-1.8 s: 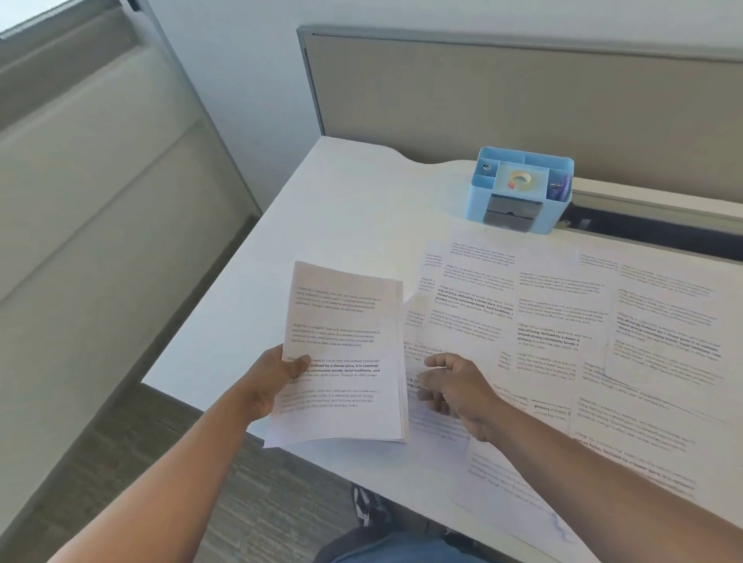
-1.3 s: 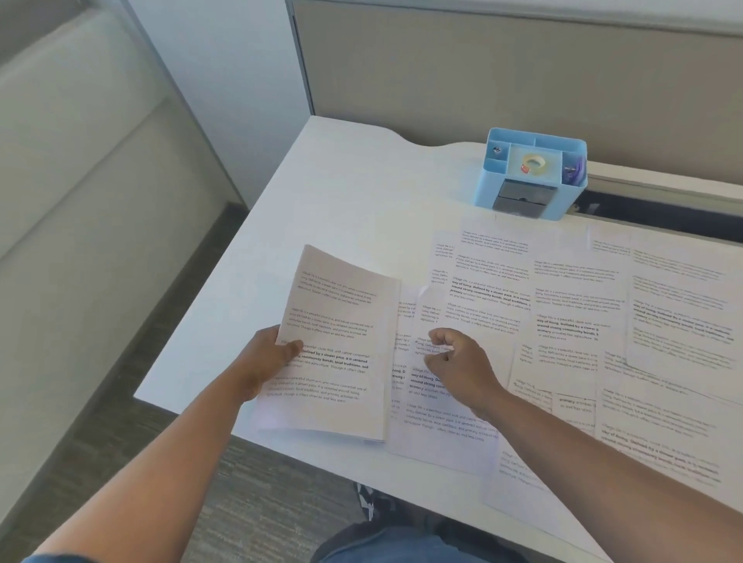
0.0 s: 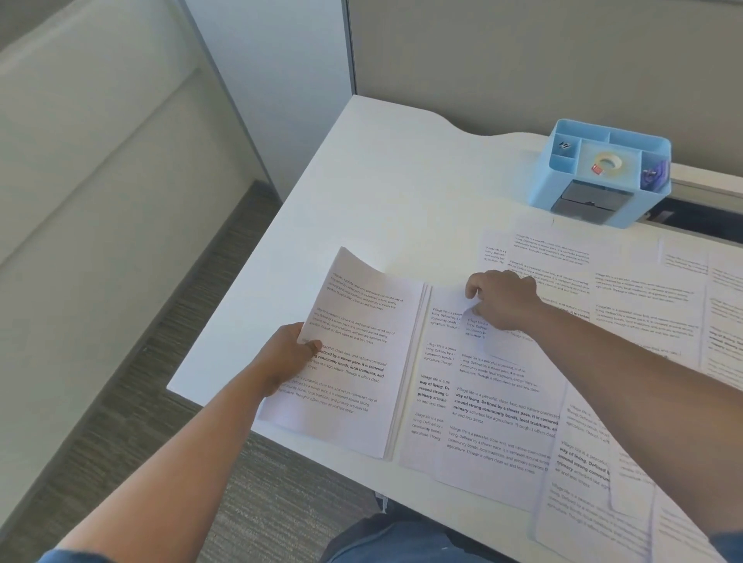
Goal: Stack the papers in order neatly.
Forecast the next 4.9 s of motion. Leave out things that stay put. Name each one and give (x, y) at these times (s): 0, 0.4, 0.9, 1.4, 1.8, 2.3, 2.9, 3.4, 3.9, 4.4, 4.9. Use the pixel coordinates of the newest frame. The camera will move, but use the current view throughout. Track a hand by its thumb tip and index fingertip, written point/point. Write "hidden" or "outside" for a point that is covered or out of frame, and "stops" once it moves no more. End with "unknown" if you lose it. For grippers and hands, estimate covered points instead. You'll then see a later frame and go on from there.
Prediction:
stack of printed papers: (348, 358) (352, 355) (352, 354) (352, 354) (353, 354) (352, 355) (352, 355) (354, 325) (354, 317) (400, 311) (566, 333)
printed paper sheet: (505, 406) (495, 401) (478, 400) (479, 405) (479, 415) (484, 422) (481, 423) (408, 398) (391, 392) (419, 328) hidden
left hand: (317, 342)/(324, 339) (318, 341)/(324, 338) (319, 340)/(324, 337) (318, 340)/(324, 336) (318, 341)/(325, 337) (318, 341)/(324, 337) (318, 341)/(324, 336) (348, 354)/(352, 353) (364, 356)/(367, 349) (365, 303)/(370, 291) (527, 324)/(515, 308)
right hand: (476, 305)/(472, 298) (456, 305)/(458, 304) (448, 305)/(449, 295) (445, 318)/(445, 294) (446, 327)/(448, 301) (447, 333)/(444, 308) (448, 320)/(443, 314) (418, 293)/(412, 289) (409, 278)/(402, 272) (480, 266)/(518, 241) (633, 341)/(629, 317)

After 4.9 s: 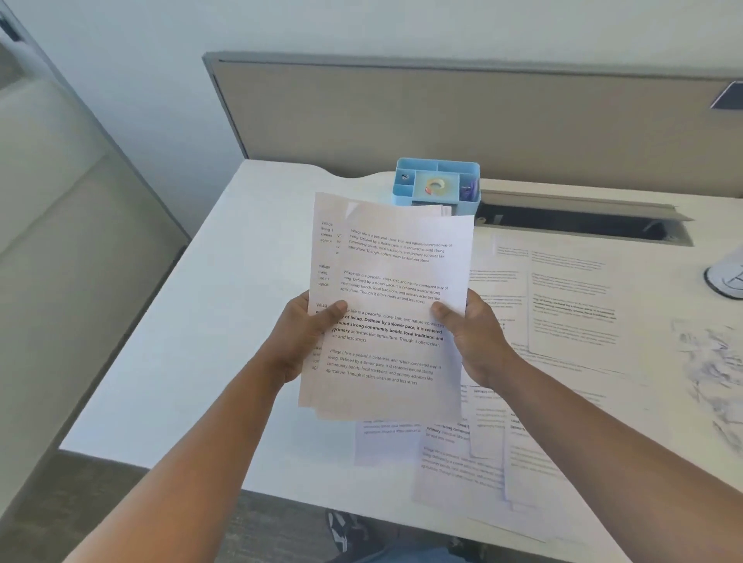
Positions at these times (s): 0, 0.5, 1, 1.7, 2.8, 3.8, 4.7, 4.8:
stack of printed papers: (387, 311) (489, 318) (494, 325) (496, 320) (522, 343) (477, 285) (520, 290) (520, 298)
left hand: (349, 308)/(348, 299) (438, 301)/(424, 287) (446, 295)/(435, 305) (433, 290)/(438, 299) (473, 322)/(468, 310) (456, 310)/(443, 288) (407, 327)/(401, 325) (409, 339)/(402, 333)
right hand: (434, 307)/(432, 291) (531, 309)/(522, 293) (532, 317)/(523, 299) (554, 312)/(530, 307) (570, 331)/(558, 309) (532, 335)/(519, 314) (586, 315)/(575, 298) (587, 317)/(576, 301)

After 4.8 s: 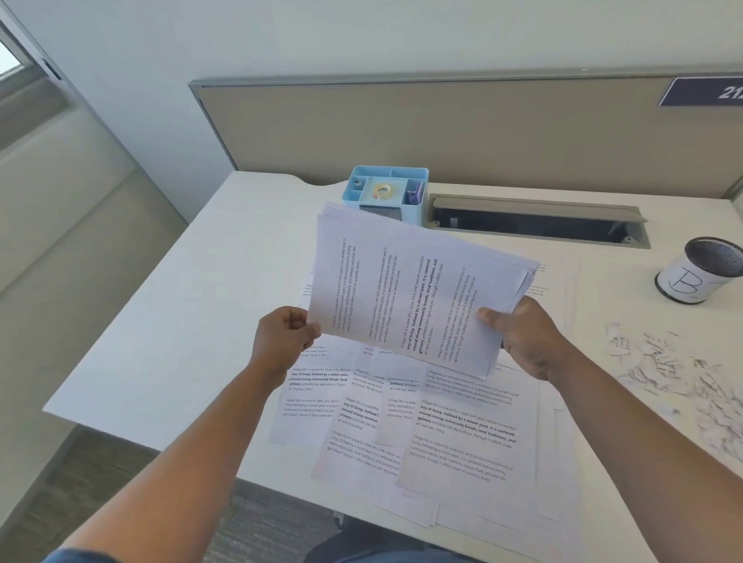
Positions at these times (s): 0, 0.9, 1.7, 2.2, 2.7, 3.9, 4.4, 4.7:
stack of printed papers: (418, 293) (411, 326) (410, 336) (410, 332) (404, 337) (407, 357) (412, 316) (412, 333)
left hand: (317, 328)/(310, 322) (341, 347)/(353, 325) (339, 359)/(352, 340) (352, 358)/(354, 340) (356, 359)/(352, 344) (343, 305)/(330, 284) (361, 336)/(370, 326) (361, 344)/(371, 334)
right hand: (479, 311)/(471, 296) (478, 349)/(469, 332) (469, 354)/(464, 337) (465, 358)/(461, 335) (463, 359)/(458, 338) (447, 323)/(438, 328) (459, 322)/(450, 316) (455, 336)/(446, 327)

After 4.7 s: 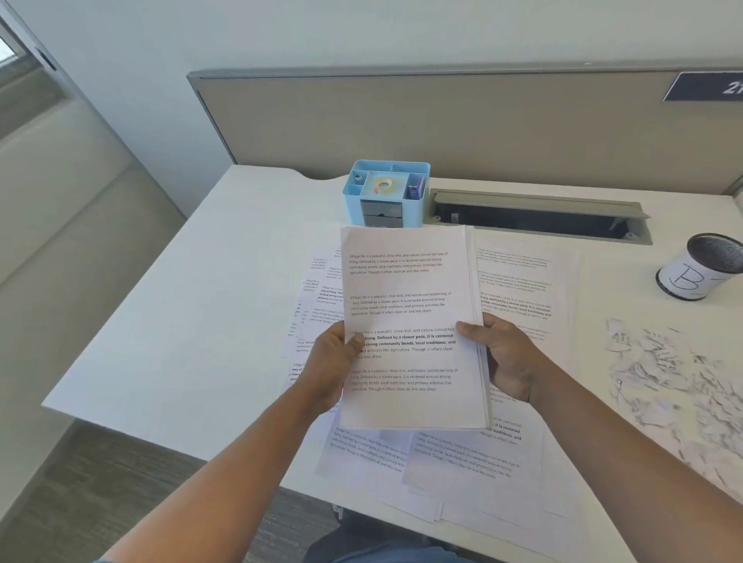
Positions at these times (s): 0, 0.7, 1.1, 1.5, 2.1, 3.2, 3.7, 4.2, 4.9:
stack of printed papers: (413, 329) (422, 320) (413, 308) (407, 301) (405, 296) (392, 306) (391, 311) (397, 312) (397, 308)
printed paper sheet: (327, 304) (327, 304) (327, 304) (332, 282) (329, 283) (308, 335) (308, 341) (313, 337) (274, 263)
printed paper sheet: (322, 398) (322, 398) (322, 398) (322, 398) (322, 398) (322, 398) (322, 398) (224, 322) (78, 205)
left hand: (363, 339)/(373, 330) (324, 327)/(320, 322) (324, 305)/(303, 298) (331, 296)/(310, 296) (315, 297)/(311, 295) (296, 345)/(288, 336) (316, 346)/(295, 338) (309, 329)/(306, 330) (250, 237)/(257, 235)
right hand: (457, 332)/(448, 322) (456, 323)/(453, 312) (442, 312)/(441, 302) (435, 305)/(435, 297) (433, 298)/(431, 289) (420, 308)/(418, 298) (421, 313)/(419, 303) (424, 316)/(424, 306) (425, 310)/(426, 301)

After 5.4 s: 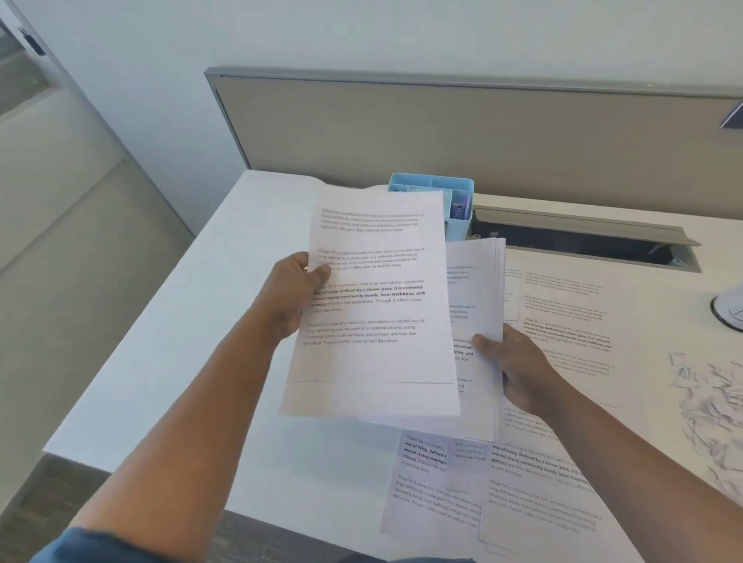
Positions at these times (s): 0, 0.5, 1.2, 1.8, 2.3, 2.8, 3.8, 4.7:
stack of printed papers: (470, 331) (468, 348) (424, 346) (418, 342) (419, 344) (423, 341) (429, 333) (440, 344)
printed paper sheet: (375, 300) (401, 329) (404, 331) (408, 335) hidden hidden hidden hidden
left hand: (331, 274)/(335, 272) (352, 286)/(347, 281) (353, 293)/(350, 290) (360, 300)/(353, 295) (358, 312)/(360, 300) (368, 313)/(373, 297) (374, 344)/(392, 328) (393, 349)/(391, 334)
right hand: (473, 341)/(465, 328) (472, 328)/(461, 324) (459, 336)/(457, 324) (461, 329)/(456, 320) (459, 330)/(454, 321) (458, 334)/(454, 321) (458, 360)/(451, 332) (459, 359)/(460, 351)

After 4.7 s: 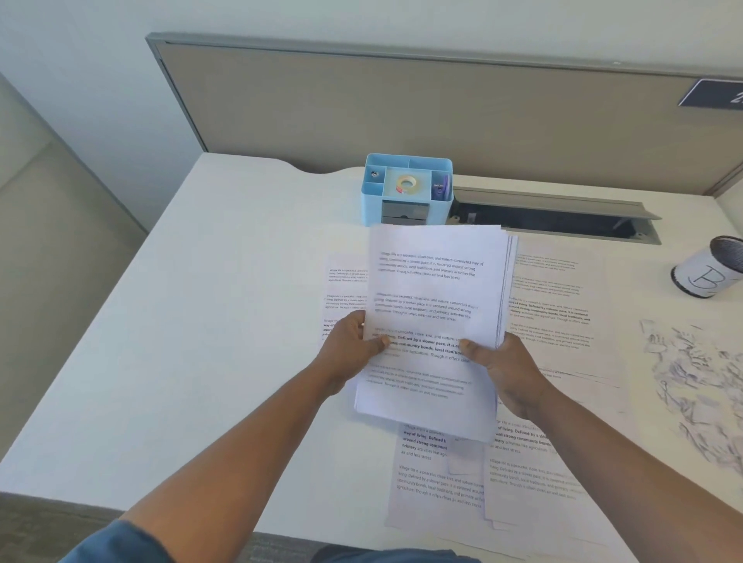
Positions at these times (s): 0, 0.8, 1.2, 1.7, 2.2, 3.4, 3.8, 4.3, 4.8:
stack of printed papers: (435, 330) (452, 311) (459, 315) (459, 316) (453, 321) (436, 316) stops
printed paper sheet: (346, 302) (346, 302) (346, 302) (346, 302) (346, 302) (364, 308) stops
left hand: (388, 339)/(384, 323) (363, 332)/(320, 315) (368, 329)/(336, 305) (390, 318)/(369, 314) (374, 319)/(381, 313) (338, 315)/(327, 306) (343, 315)/(333, 311) (345, 312)/(327, 308) (350, 303)/(341, 306)
right hand: (456, 344)/(456, 335) (470, 321)/(471, 311) (477, 324)/(478, 315) (476, 325)/(477, 317) (472, 328)/(471, 322) (455, 324)/(454, 317) stops

